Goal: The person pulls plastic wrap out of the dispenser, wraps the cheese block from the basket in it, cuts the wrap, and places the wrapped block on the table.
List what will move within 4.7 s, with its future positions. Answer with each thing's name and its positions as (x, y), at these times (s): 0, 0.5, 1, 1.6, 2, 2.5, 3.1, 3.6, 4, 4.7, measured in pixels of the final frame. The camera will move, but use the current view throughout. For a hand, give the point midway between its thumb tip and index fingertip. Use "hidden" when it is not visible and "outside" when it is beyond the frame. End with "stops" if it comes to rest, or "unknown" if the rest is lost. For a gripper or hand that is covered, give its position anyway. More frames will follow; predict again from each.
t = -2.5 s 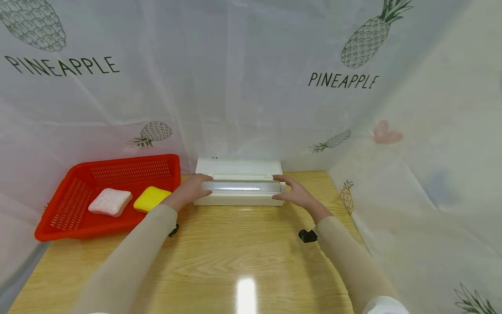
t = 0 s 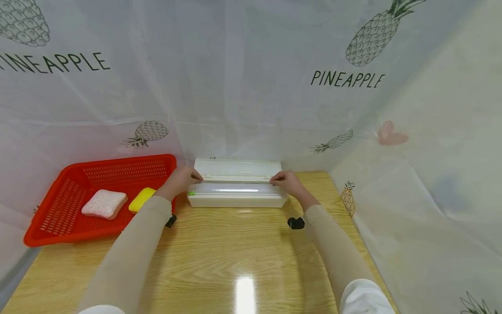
clear plastic wrap sheet: (237, 185) (236, 183) (237, 181) (238, 178) (239, 174) (239, 169) (240, 163) (242, 157) (241, 152) (243, 153)
left hand: (200, 183) (198, 179) (195, 175) (192, 165) (190, 158) (188, 145) (185, 134) (185, 122) (185, 115) (182, 117)
right hand: (272, 184) (271, 184) (278, 179) (288, 167) (292, 159) (298, 151) (298, 140) (306, 128) (311, 114) (320, 124)

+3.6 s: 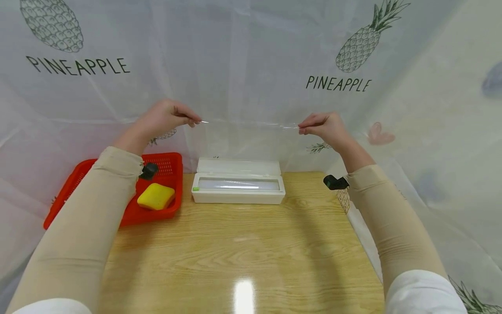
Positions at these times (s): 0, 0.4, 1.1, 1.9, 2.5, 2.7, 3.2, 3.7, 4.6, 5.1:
clear plastic wrap sheet: (244, 151) (244, 146) (245, 145) (244, 172) (243, 200) (242, 213) (241, 234) (237, 242) stops
left hand: (195, 120) (195, 113) (194, 114) (180, 158) (172, 217) (167, 247) (179, 297) (187, 311) outside (171, 275)
right hand: (301, 127) (306, 114) (312, 122) (319, 171) (325, 213) (326, 233) (312, 279) (293, 292) (288, 293) (295, 286)

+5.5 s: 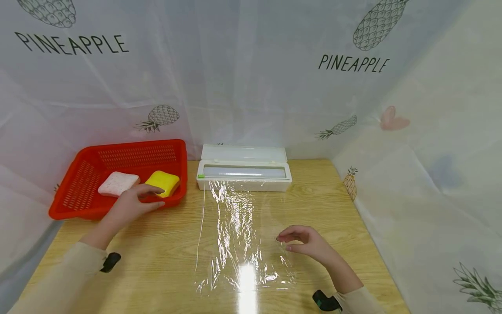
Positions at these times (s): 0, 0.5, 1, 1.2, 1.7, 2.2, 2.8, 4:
yellow cheese block: (162, 183) (162, 183) (161, 183) (162, 184) (155, 179) (167, 171) (223, 210) (248, 248)
left hand: (161, 201) (153, 187) (153, 192) (152, 192) (146, 182) (158, 177) (216, 216) (236, 253)
right hand: (285, 246) (251, 239) (236, 242) (235, 242) (234, 234) (234, 222) (248, 217) (262, 253)

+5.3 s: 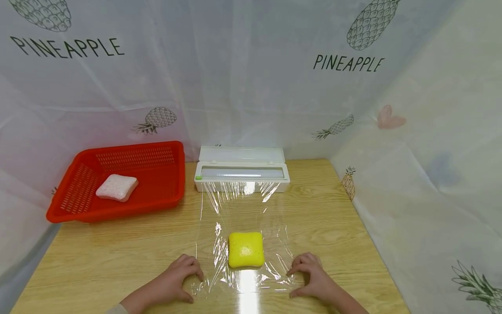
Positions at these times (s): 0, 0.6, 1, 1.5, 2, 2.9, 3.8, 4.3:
left hand: (197, 299) (193, 303) (193, 300) (190, 275) (194, 256) (199, 256) (230, 263) (242, 270)
right hand: (290, 291) (294, 294) (294, 292) (297, 269) (296, 254) (289, 250) (263, 260) (248, 269)

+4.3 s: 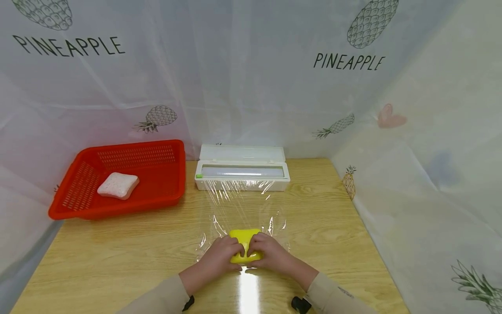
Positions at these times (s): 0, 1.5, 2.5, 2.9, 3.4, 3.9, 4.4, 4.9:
clear plastic wrap sheet: (243, 223) (244, 210) stops
yellow cheese block: (245, 245) (247, 222) (246, 214) stops
left hand: (241, 268) (243, 230) (240, 217) (239, 215) (228, 210) (204, 215) (204, 224) (208, 216)
right hand: (248, 267) (252, 228) (252, 215) (252, 214) (266, 208) (287, 218) (284, 221) (281, 216)

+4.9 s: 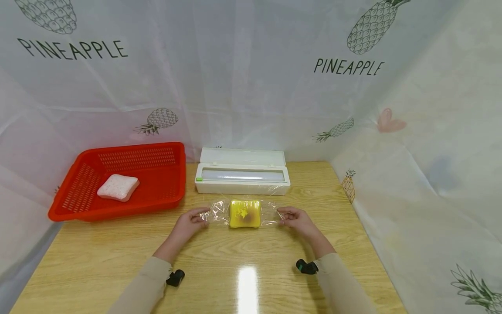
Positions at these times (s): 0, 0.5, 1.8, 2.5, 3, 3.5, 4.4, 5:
left hand: (208, 218) (203, 215) (208, 212) (209, 213) (209, 216) (205, 207) (199, 182) (202, 180)
right hand: (281, 219) (283, 216) (278, 217) (279, 216) (281, 216) (283, 210) (231, 182) (203, 179)

